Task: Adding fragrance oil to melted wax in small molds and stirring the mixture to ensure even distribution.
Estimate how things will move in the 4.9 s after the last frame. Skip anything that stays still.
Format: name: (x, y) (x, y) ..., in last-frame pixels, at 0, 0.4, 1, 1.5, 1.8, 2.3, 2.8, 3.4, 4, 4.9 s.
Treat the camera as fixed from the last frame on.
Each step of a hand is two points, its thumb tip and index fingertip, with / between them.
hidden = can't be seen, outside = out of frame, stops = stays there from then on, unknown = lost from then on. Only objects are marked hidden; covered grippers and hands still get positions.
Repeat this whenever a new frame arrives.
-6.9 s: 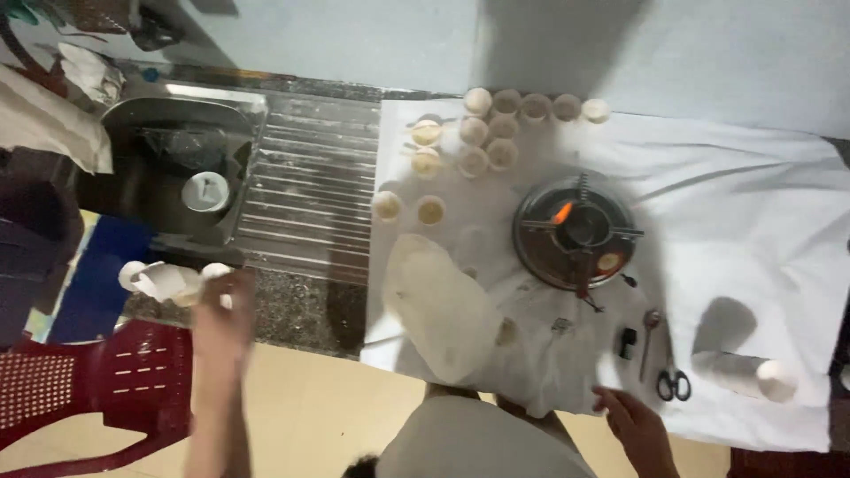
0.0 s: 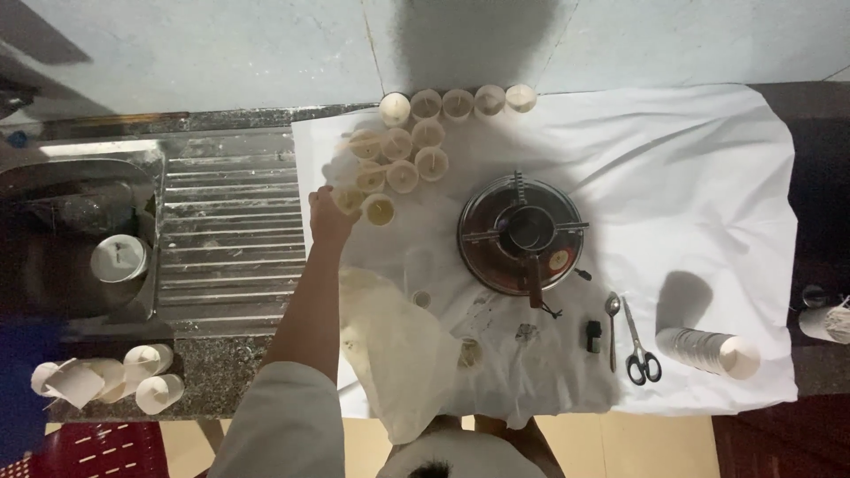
empty white paper cup: (738, 356) (738, 356) (738, 356) (738, 356) (738, 356) (738, 356) (773, 352) (535, 352) stops
left hand: (358, 214)/(329, 189) (333, 236)/(310, 211) (471, 410)/(468, 381) (545, 411)/(542, 396) (548, 402)/(545, 387) (539, 416)/(534, 402) (523, 423)/(522, 411) (509, 445)/(510, 431) (496, 452)/(500, 436) (479, 461)/(485, 443)

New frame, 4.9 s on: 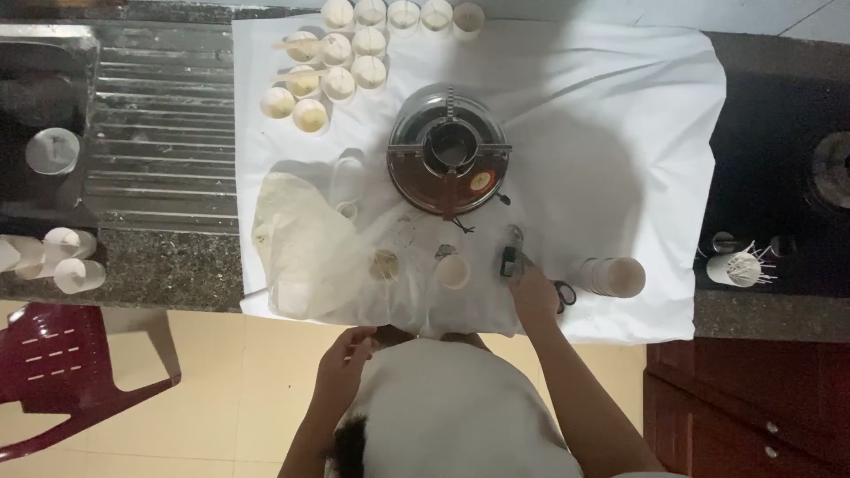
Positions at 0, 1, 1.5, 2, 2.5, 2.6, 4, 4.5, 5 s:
metal spoon: (523, 258) (483, 294) (329, 265) (327, 259) (319, 259) (315, 260) (333, 264) (334, 280) (328, 275)
plastic bag of wax flakes: (311, 246) (311, 246) (299, 234) (304, 233) (310, 234) (308, 234) (311, 236) (313, 240) (292, 235)
left hand: (364, 344)/(375, 333) (305, 301)/(293, 252) (295, 243)/(300, 227) (277, 227)/(285, 209) (278, 232)/(303, 215) (277, 233)/(302, 215) (277, 235)/(303, 219) (283, 241)/(299, 212) (264, 284)/(246, 246)
right hand: (520, 281)/(524, 281) (509, 321)/(506, 322) (361, 286)/(360, 284) (340, 258)/(348, 269) (333, 262)/(338, 278) (330, 262)/(334, 277) (348, 266)/(349, 274) (353, 280)/(360, 289) (367, 283)/(366, 286)

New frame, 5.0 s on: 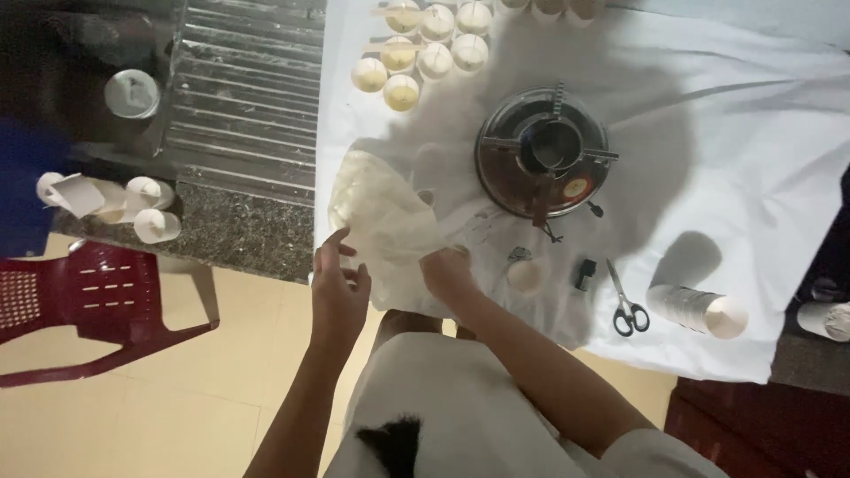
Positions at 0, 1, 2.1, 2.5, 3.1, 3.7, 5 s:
metal spoon: (408, 265) (403, 254) (422, 255) (418, 251) hidden hidden hidden
left hand: (358, 272)/(345, 231) (358, 248)/(350, 217) (372, 255)/(375, 232) (361, 259)/(367, 239) stops
right hand: (435, 275)/(435, 277) (421, 258)/(417, 263) (434, 266)/(433, 264) (437, 265)/(430, 258) (433, 260)/(436, 268) (435, 266)/(440, 272) (426, 262)/(432, 272)

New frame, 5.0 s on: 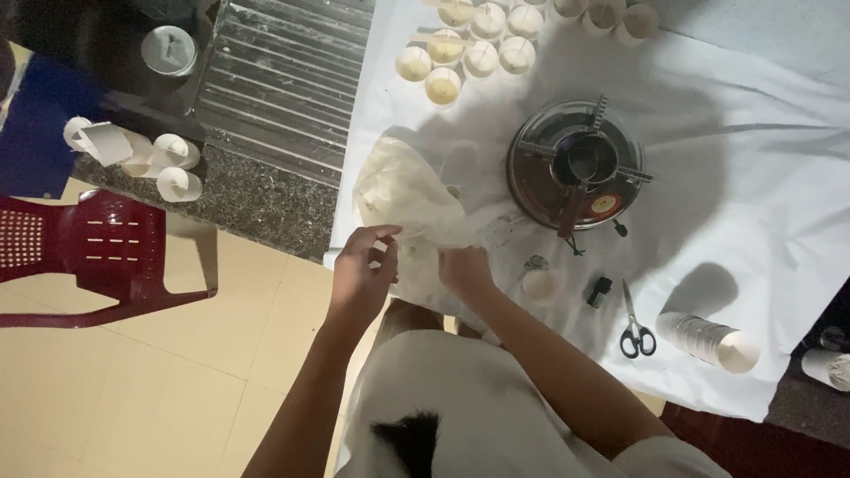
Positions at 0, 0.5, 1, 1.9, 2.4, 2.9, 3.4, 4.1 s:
left hand: (391, 246)/(398, 229) (394, 248)/(401, 229) (389, 262)/(400, 232) (383, 264)/(394, 233) (380, 268)/(370, 235) (379, 273)/(369, 226) (381, 272)/(370, 225) (428, 235)/(423, 202)
right hand: (444, 258)/(449, 269) (428, 259)/(449, 259) (433, 268)/(457, 264) (424, 263)/(437, 264) (428, 274)/(446, 267) (423, 270)/(436, 261) (418, 280)/(428, 268) (512, 301)/(499, 297)

